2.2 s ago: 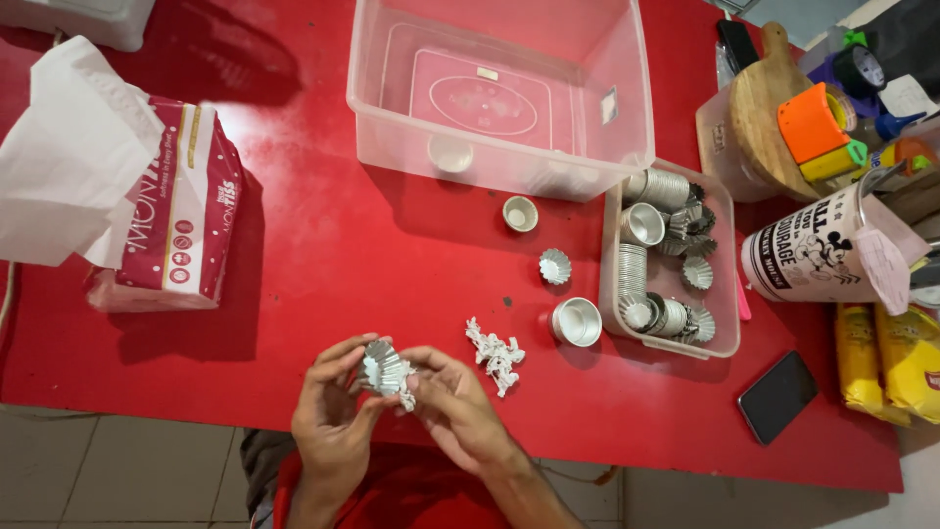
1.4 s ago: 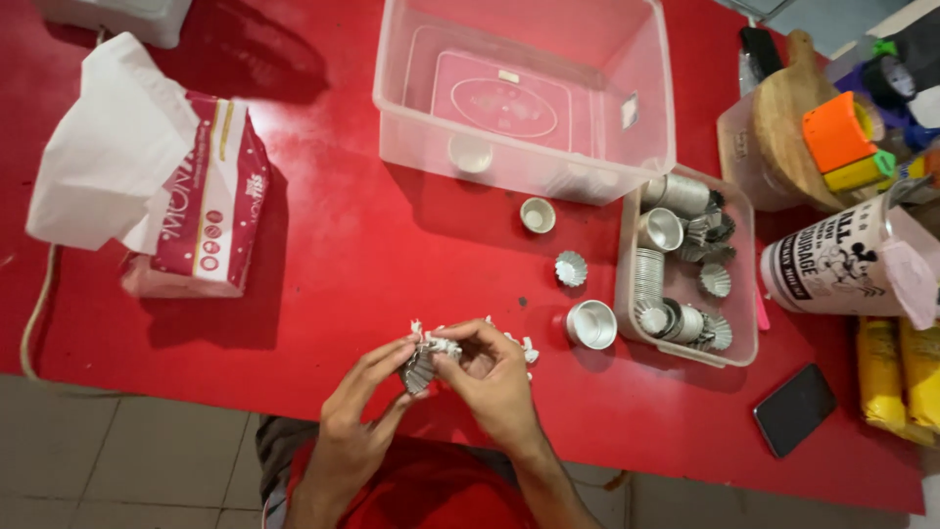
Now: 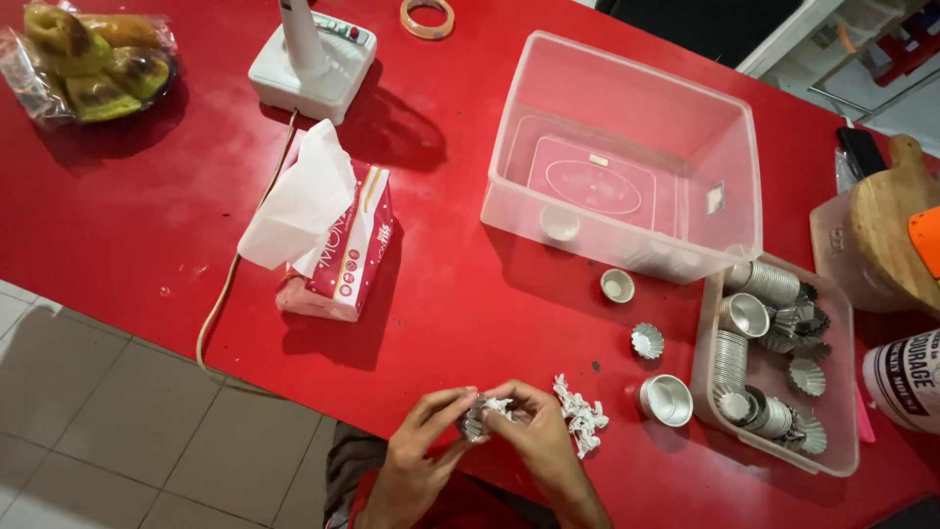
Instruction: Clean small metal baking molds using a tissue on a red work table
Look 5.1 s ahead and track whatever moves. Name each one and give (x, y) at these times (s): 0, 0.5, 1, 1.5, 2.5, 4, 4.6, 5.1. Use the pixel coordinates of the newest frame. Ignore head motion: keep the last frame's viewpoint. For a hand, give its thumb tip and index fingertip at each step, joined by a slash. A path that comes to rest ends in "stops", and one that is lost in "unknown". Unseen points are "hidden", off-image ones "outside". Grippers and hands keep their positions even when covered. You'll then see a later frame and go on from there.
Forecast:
fluted metal baking mold: (476, 420) (468, 390) (432, 378) (482, 416) (480, 424) (448, 398) (504, 401) (499, 403)
crumpled tissue wad: (498, 407) (488, 391) (527, 380) (497, 414) (494, 422) (512, 410) stops
left hand: (477, 435)/(474, 394) (477, 410)/(475, 366) (449, 407)/(428, 350) (482, 435)/(487, 387) (487, 450)/(489, 396) (448, 416)/(460, 375) (512, 423)/(518, 376) (508, 430)/(512, 375)
right hand: (481, 413)/(484, 403) (486, 401)/(473, 376) (529, 393)/(522, 371) (485, 414)/(487, 398) (483, 430)/(478, 420) (513, 421)/(517, 408) (512, 416)/(511, 407) (505, 414)/(505, 406)

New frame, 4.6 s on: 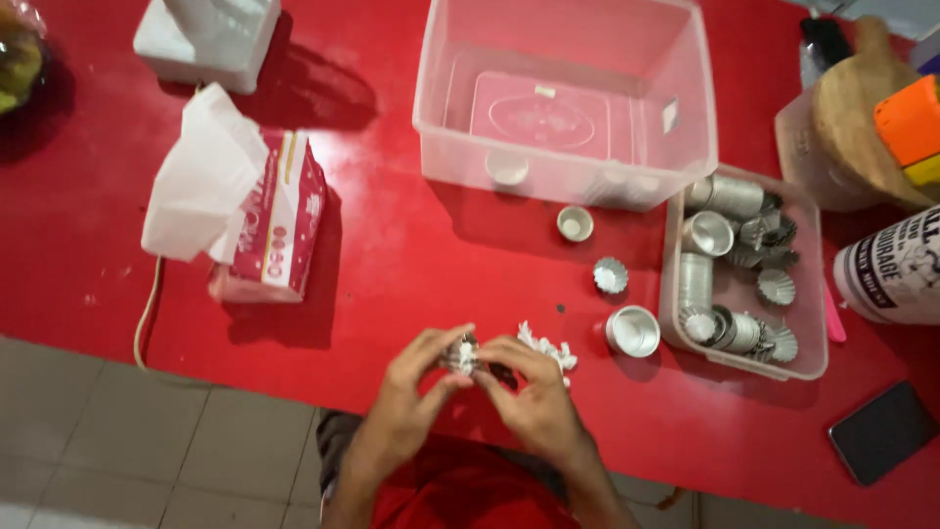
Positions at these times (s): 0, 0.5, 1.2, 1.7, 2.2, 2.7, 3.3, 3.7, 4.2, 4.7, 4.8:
fluted metal baking mold: (460, 356) (455, 358) (448, 369) (465, 331) (546, 349) (586, 253) (631, 131) (609, 165) stops
crumpled tissue wad: (470, 356) (468, 356) (466, 368) (541, 351) (553, 367) (596, 349) (627, 347) (629, 348) (634, 349) (635, 357) (637, 356)
left hand: (470, 376)/(472, 327) (466, 384)/(465, 327) (449, 386)/(446, 336) (481, 362)/(469, 308) (558, 375)/(553, 327) (581, 279)/(607, 228) (615, 145)/(644, 125) (586, 161)/(615, 160) (669, 151)/(679, 131) (596, 301)/(619, 262) (595, 301)/(617, 261)
right hand: (472, 368)/(469, 360) (462, 368)/(459, 360) (470, 370)/(464, 357) (548, 358)/(546, 341) (536, 366)/(533, 354) (603, 357)/(603, 337) (637, 352)/(636, 336) (638, 352)/(635, 337) (644, 355)/(641, 338) (637, 362)/(643, 339) (641, 363)/(647, 340)

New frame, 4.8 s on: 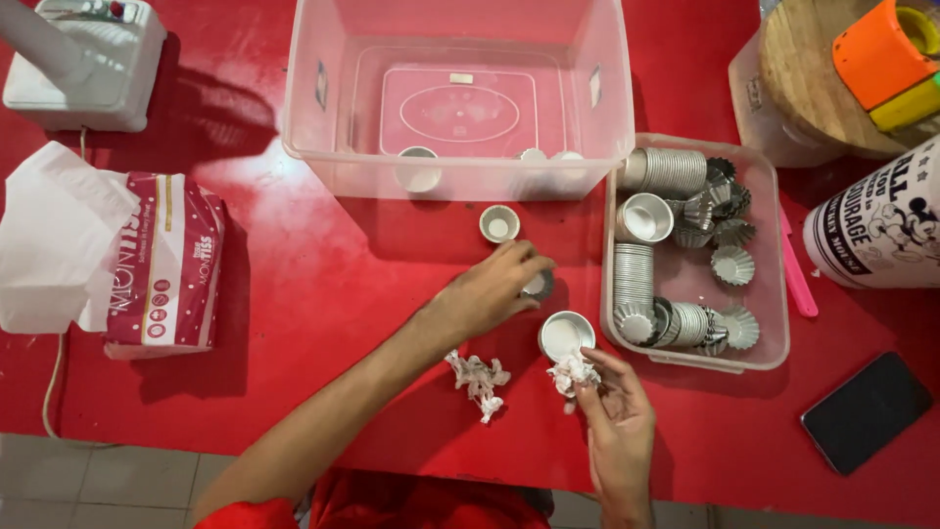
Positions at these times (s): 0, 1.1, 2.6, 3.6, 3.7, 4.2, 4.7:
fluted metal baking mold: (536, 284) (414, 406) (338, 404) (349, 422) (354, 421) (360, 426) (299, 439)
crumpled tissue wad: (573, 373) (449, 393) (392, 381) (383, 413) (390, 414) (392, 417) (504, 390)
left hand: (536, 311)/(552, 267) (430, 433)/(423, 376) (345, 426)/(341, 374) (366, 445)/(350, 388) (372, 447)/(359, 390) (377, 451)/(365, 399) (325, 461)/(294, 412)
right hand: (577, 381)/(584, 354) (440, 402)/(437, 386) (391, 390)/(388, 376) (366, 424)/(361, 405) (375, 427)/(372, 415) (383, 427)/(374, 414) (507, 404)/(502, 385)

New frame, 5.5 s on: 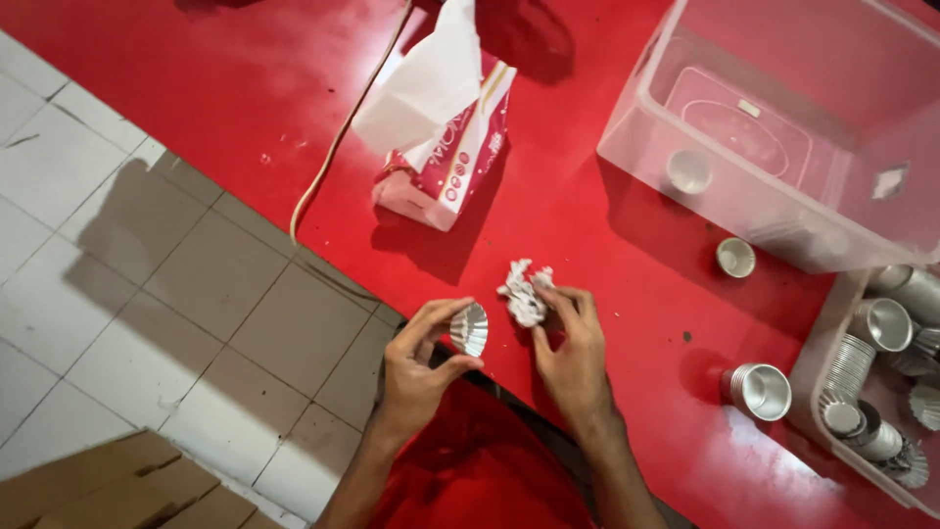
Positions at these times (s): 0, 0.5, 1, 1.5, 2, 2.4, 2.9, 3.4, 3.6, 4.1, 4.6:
fluted metal baking mold: (468, 329) (519, 350) (606, 347) (604, 354) (604, 354) (604, 354) (604, 354) (604, 354) (603, 357) (601, 365) hidden
white tissue sheet: (426, 88) (426, 88) (426, 88) (426, 88) (440, 68) (444, 46) (693, 244) (732, 400) (595, 363) (595, 356) (595, 387)
left hand: (483, 359)/(469, 302) (527, 381)/(517, 322) (468, 213)/(469, 159) (435, 39)/(426, 33) (411, 38)/(417, 31) outside (692, 358)/(711, 331) (551, 420)/(562, 395) (530, 403)/(536, 378) (600, 374)/(590, 338) (592, 375)/(603, 370)
right hand: (538, 325)/(535, 287) (534, 378)/(537, 319) (582, 364)/(608, 325) (605, 393)/(650, 343) (616, 409)/(647, 362) (626, 405)/(654, 362) (701, 443)/(692, 391) (687, 431)/(687, 406) (604, 387)/(595, 363) (616, 362)/(621, 350) (608, 382)/(613, 367)

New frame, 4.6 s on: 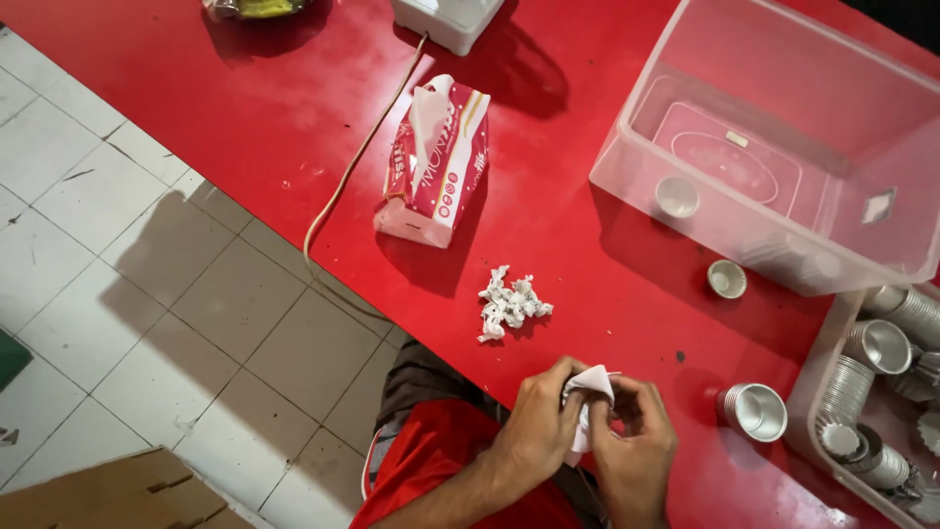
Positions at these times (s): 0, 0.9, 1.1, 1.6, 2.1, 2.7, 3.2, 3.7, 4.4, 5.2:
fluted metal baking mold: hidden hidden hidden hidden hidden hidden hidden hidden (609, 396) (573, 375)
white tissue sheet: (586, 400) (594, 387) (598, 377) (601, 383) (608, 388) (608, 381) (592, 413) (591, 383) (587, 390) (606, 403)
left hand: (581, 387)/(592, 381) (581, 387)/(602, 367) (587, 375)/(595, 373) (591, 383)/(601, 364) (598, 390)/(605, 359) (592, 380)/(591, 357) (597, 406)/(607, 366) (596, 404)/(574, 346) (574, 381)/(572, 365) (582, 384)/(578, 352)
right hand: (600, 396)/(604, 381) (613, 387)/(610, 378) (609, 390)/(621, 373) (617, 382)/(626, 370) (617, 386)/(626, 373) (618, 381)/(629, 356) (580, 410)/(589, 369) (610, 388)/(601, 358) (597, 397)/(606, 363) (597, 390)/(593, 369)

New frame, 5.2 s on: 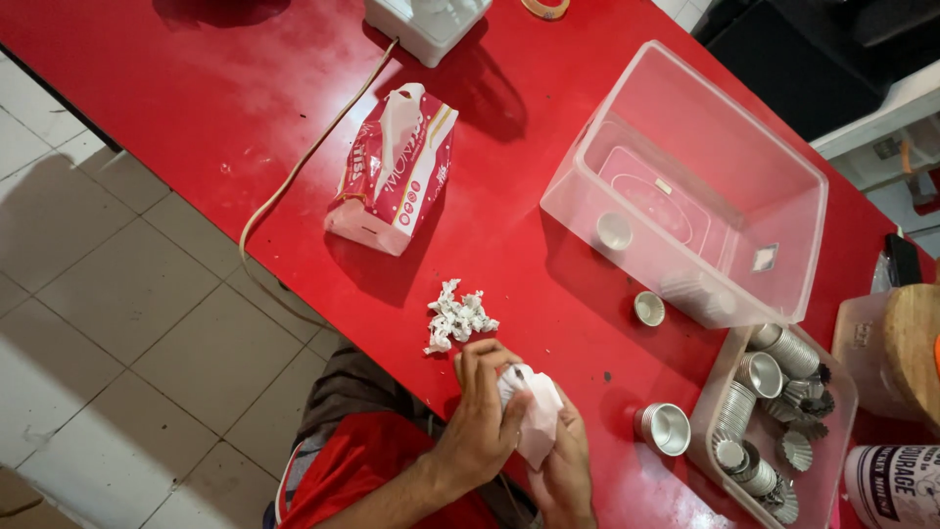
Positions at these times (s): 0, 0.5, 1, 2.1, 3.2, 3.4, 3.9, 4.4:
fluted metal baking mold: (513, 385) (510, 402) (511, 399) (542, 378) (513, 390) (516, 385) (522, 388) (530, 394)
white tissue sheet: (538, 414) (535, 419) (537, 395) (581, 371) (561, 374) (560, 366) (551, 401) (559, 417)
left hand: (522, 393)/(518, 364) (520, 403)/(521, 386) (526, 400)/(525, 386) (527, 399)/(518, 393) (537, 419)/(516, 362) (535, 415)/(515, 360) (527, 409)/(532, 370) (543, 418)/(549, 375)
right hand: (530, 402)/(527, 381) (517, 406)/(507, 397) (527, 402)/(519, 385) (577, 382)/(572, 342) (563, 412)/(570, 387) (563, 400)/(572, 371) (541, 401)/(556, 378) (544, 398)/(544, 373)

